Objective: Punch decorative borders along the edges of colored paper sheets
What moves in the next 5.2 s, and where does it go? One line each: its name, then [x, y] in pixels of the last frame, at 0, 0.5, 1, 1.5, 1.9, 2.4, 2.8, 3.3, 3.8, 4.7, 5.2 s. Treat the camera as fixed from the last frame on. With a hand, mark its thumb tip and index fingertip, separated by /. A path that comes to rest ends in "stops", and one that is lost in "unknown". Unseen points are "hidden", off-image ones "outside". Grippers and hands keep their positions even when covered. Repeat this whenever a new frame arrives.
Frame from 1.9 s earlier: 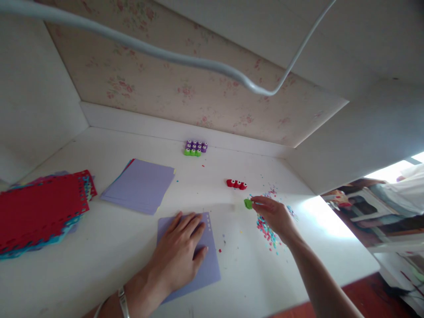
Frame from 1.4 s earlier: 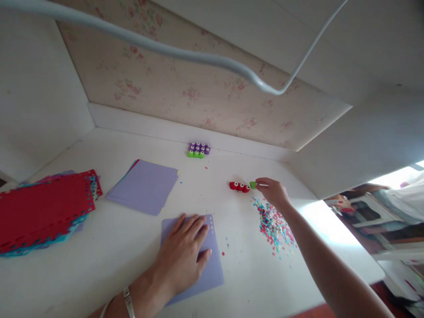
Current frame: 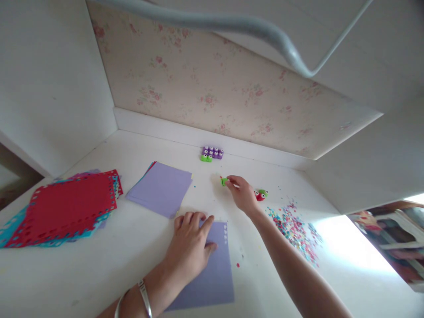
small green craft punch: [224, 181] [234, 225] [232, 230] [228, 236] [226, 246] [223, 246] [222, 246] [222, 246] [222, 245] [222, 244] hidden
lavender paper sheet with punched edge: [201, 263] [199, 266] [200, 265] [199, 264] [193, 267] [195, 266] [195, 267] [196, 263] stops
left hand: [213, 243]/[215, 219] [210, 231]/[216, 229] [208, 226]/[215, 216] [207, 226]/[214, 217] [208, 227]/[215, 220] [206, 228]/[217, 223] [221, 255]/[219, 226] [222, 256]/[219, 226] [222, 255]/[220, 227] [228, 260]/[225, 228] [233, 265]/[236, 240]
right hand: [227, 182]/[225, 179] [238, 228]/[234, 221] [234, 234]/[230, 227] [231, 242]/[224, 235] [226, 255]/[221, 245] [227, 243]/[227, 244] [223, 246]/[241, 265] [222, 245]/[240, 265] [221, 246]/[240, 264] [221, 248]/[239, 261] [234, 252]/[240, 261]

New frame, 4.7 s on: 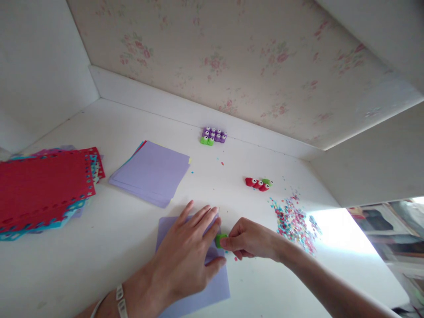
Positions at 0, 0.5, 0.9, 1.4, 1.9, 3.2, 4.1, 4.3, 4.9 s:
small green craft punch: [221, 240] hidden hidden hidden hidden hidden [229, 245] [232, 242] [271, 183]
left hand: [228, 259]/[225, 223] [233, 265]/[238, 236] [228, 260]/[236, 235] [225, 256]/[235, 233] [223, 254]/[236, 234] [226, 253]/[238, 235] [224, 256]/[225, 228] stops
right hand: [220, 243]/[239, 259] [234, 248]/[241, 259] [234, 248]/[239, 258] [232, 248]/[238, 255] [231, 248]/[239, 255] [228, 248]/[240, 260] [236, 240]/[235, 229] [234, 244]/[228, 238] [275, 184]/[271, 181]

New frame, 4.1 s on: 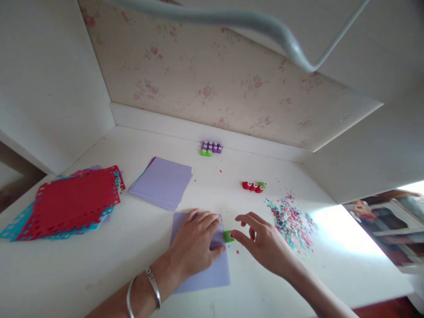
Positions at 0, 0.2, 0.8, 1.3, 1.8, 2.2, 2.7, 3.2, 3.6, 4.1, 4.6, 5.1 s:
small green craft punch: [229, 236] [231, 234] [261, 184] [257, 181] stops
small green craft punch: [209, 153] [209, 153] [209, 153] [209, 153] [209, 153] [209, 153] [217, 169] [230, 207] [232, 208] [222, 219] [219, 223] [217, 232]
lavender paper sheet with punched edge: [198, 250] [198, 250] [198, 250] [198, 250] [198, 250] [198, 250] [198, 250] [199, 254] [196, 249] [193, 247] [191, 248] [187, 251]
left hand: [226, 247]/[225, 223] [225, 248]/[225, 223] [225, 249]/[224, 224] [226, 248]/[225, 225] [223, 246]/[225, 224] [216, 228]/[218, 213] [215, 234]/[214, 213] [211, 234]/[212, 218] [207, 215]/[212, 216] [202, 209]/[207, 206] [203, 211]/[208, 208] [205, 218]/[210, 216]
right hand: [234, 231]/[234, 225] [233, 235]/[229, 233] [265, 184]/[262, 183] [261, 179]/[256, 180] [241, 167]/[234, 162] [213, 162]/[208, 149] [218, 169]/[217, 168] [232, 207]/[227, 205] [236, 207]/[228, 204] [227, 220]/[221, 216] [223, 227]/[217, 223] [218, 239]/[212, 234]

